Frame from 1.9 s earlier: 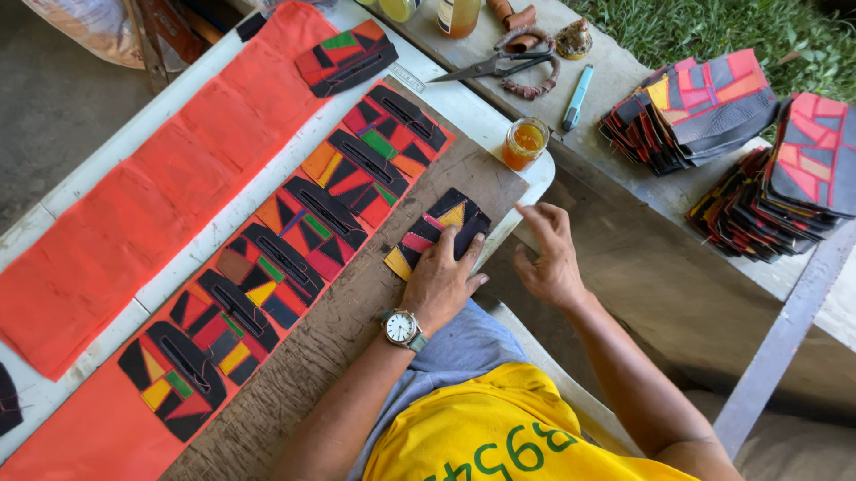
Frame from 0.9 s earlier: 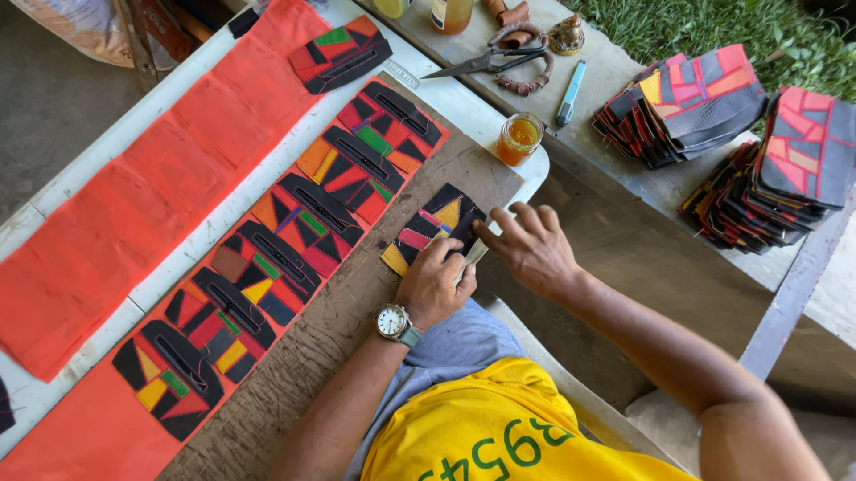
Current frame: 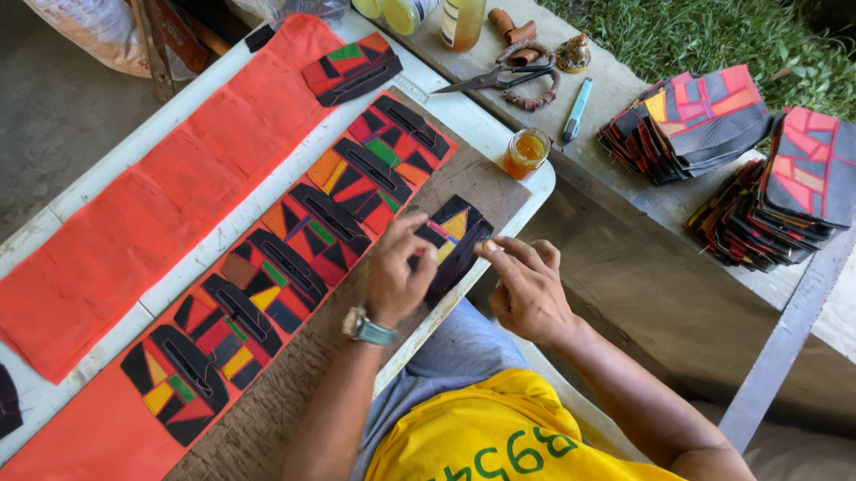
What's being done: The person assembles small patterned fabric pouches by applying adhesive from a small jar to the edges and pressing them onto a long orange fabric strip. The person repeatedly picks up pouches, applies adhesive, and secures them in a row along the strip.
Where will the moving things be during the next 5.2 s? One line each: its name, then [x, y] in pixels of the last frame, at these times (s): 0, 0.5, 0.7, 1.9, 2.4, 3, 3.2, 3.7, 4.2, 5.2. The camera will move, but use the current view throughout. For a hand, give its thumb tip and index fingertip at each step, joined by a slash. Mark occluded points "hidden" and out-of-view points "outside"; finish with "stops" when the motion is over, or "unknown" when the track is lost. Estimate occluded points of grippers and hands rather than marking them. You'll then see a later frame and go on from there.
patchwork zip pouch with yellow triangle and pink stripes: [449, 243] [459, 237] [464, 225] [471, 222] [478, 214] [472, 210] [473, 209] stops
left hand: [435, 246]/[433, 243] [446, 243]/[428, 215] [451, 230]/[435, 202] [455, 241]/[464, 199] [459, 234]/[466, 195] [458, 232]/[464, 195] [461, 227]/[465, 191] stops
right hand: [500, 284]/[479, 247] [565, 174]/[542, 144] [559, 159]/[535, 136] [527, 272]/[501, 222] [552, 161]/[527, 138] [567, 168]/[537, 139] [571, 176]/[537, 153] [522, 281]/[496, 222] [502, 304]/[481, 242] [542, 199]/[545, 152]

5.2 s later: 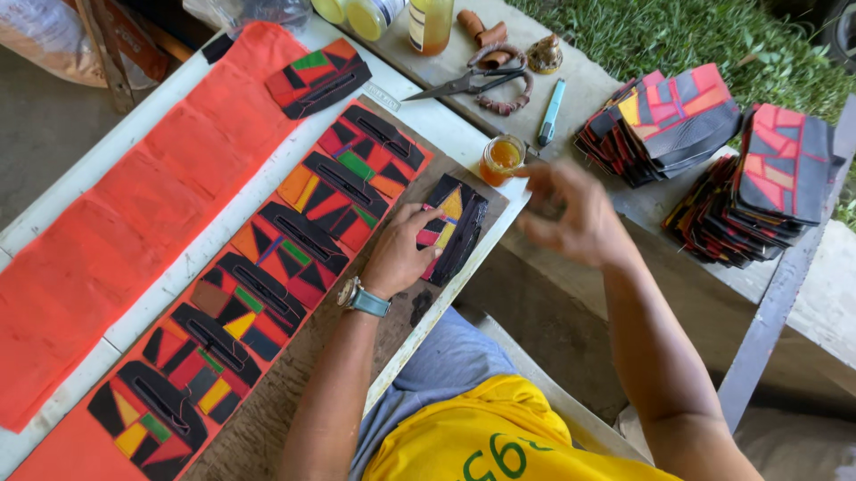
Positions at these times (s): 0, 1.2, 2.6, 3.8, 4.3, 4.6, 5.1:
patchwork zip pouch with yellow triangle and pink stripes: [451, 227] [413, 235] [426, 220] [428, 222] [442, 233] [449, 240] [452, 239]
left hand: [438, 251]/[438, 212] [434, 270]/[433, 243] [433, 253]/[442, 232] [432, 255]/[441, 233] [427, 257]/[437, 238] [430, 256]/[441, 229] [429, 265]/[444, 233]
right hand: [519, 224]/[518, 176] [516, 178]/[491, 157] [502, 183]/[496, 156] [489, 293]/[463, 261] [516, 180]/[491, 157] [535, 188]/[504, 145] [520, 296]/[500, 208]

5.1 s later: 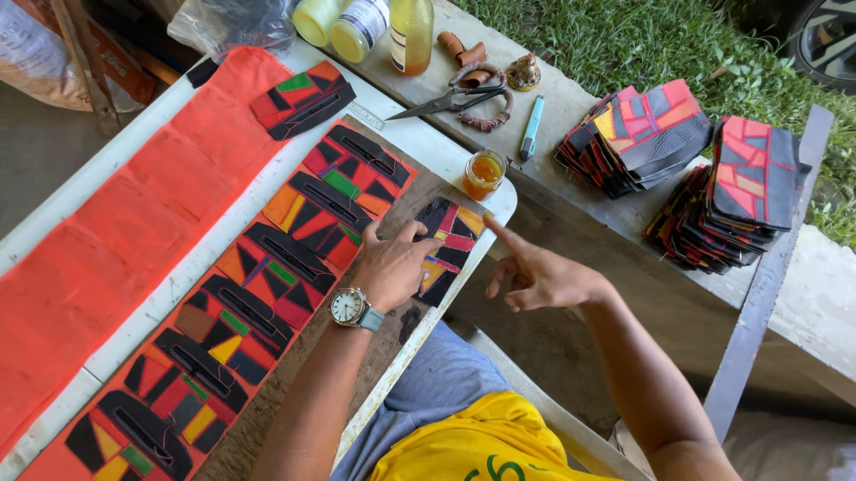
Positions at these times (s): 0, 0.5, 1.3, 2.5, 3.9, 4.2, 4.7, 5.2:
patchwork zip pouch with yellow triangle and pink stripes: [447, 247] [444, 244] [443, 245] [414, 248] [344, 280] [255, 340] outside outside
left hand: [424, 274]/[439, 242] [426, 268]/[438, 240] [432, 245]/[414, 210] [410, 254]/[390, 242] [313, 292]/[329, 264] [273, 356]/[231, 324] outside outside
right hand: [516, 302]/[494, 216] [492, 310]/[471, 242] [487, 260]/[489, 250] [483, 318]/[462, 256] [395, 256]/[397, 206] [316, 317]/[317, 244] [267, 380]/[240, 300] [268, 373]/[239, 304]

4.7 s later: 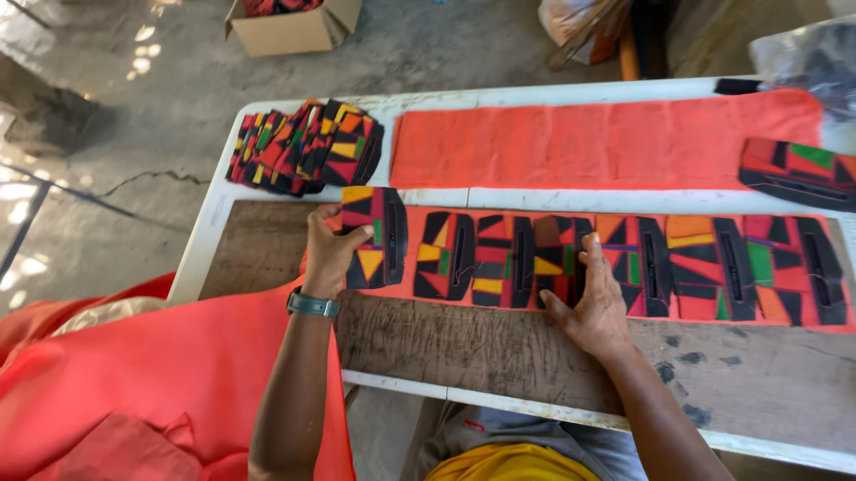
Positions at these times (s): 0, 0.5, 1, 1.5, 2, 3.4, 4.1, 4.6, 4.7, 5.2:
patchwork zip pouch with yellow triangle and pink stripes: [373, 237] [391, 243] stops
left hand: [367, 228]/[339, 210] [384, 238]/[365, 222] [387, 238]/[367, 224] [393, 278]/[363, 254] [381, 232]/[407, 240] [347, 175]/[371, 186] [413, 155]/[430, 164] [416, 179]/[431, 188] [415, 186]/[431, 197] [404, 222]/[419, 231]
right hand: [546, 296]/[599, 236] [546, 292]/[589, 237] [545, 292]/[584, 236] [545, 290]/[585, 233] [547, 289]/[581, 232] [549, 287]/[580, 233] [548, 289]/[573, 238] stops

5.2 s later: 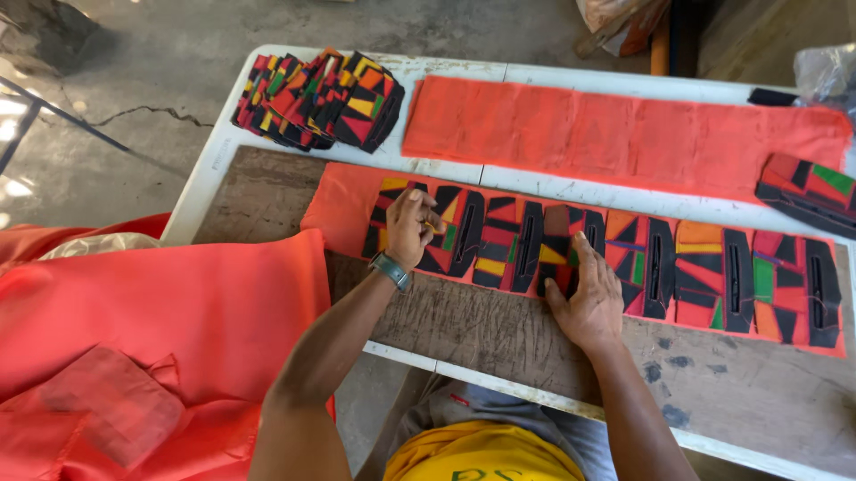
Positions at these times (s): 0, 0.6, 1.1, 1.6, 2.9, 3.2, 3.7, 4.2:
patchwork zip pouch with yellow, green and red patches: [369, 108] [369, 108] [369, 108] [369, 108] [373, 115] [419, 149] [651, 262] [719, 255]
left hand: [412, 191]/[426, 202] [355, 203]/[375, 211] [368, 136]/[382, 143] [449, 141]/[436, 138] [394, 137]/[350, 123] [427, 184]/[415, 158] [619, 257]/[609, 241] [665, 254]/[650, 242]
right hand: [552, 280]/[584, 229] [555, 280]/[589, 229] [557, 279]/[587, 230] [557, 280]/[586, 234] [554, 273]/[581, 223] [558, 232]/[621, 195] [643, 279]/[691, 235] [665, 295]/[771, 245]

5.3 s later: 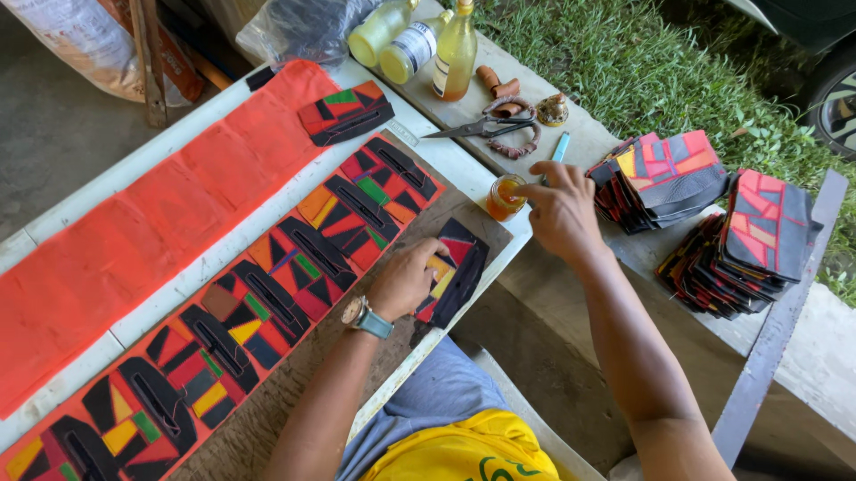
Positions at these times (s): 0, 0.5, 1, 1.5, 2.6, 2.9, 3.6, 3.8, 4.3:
patchwork zip pouch with yellow, green and red patches: [452, 273] [451, 264] [450, 263] [465, 270] [453, 257] [455, 258] [454, 249] stops
left hand: [434, 270]/[442, 251] [444, 282]/[446, 244] [444, 280]/[445, 241] [459, 282]/[467, 258] [444, 263]/[455, 233] [446, 263]/[453, 232] [445, 259]/[452, 223] stops
right hand: [540, 212]/[514, 193] [535, 277]/[508, 260] [508, 272]/[487, 255] [539, 208]/[513, 185] [518, 292]/[496, 242] [523, 258]/[511, 230] [553, 222]/[526, 196] [533, 287]/[518, 216] [494, 341]/[472, 267]

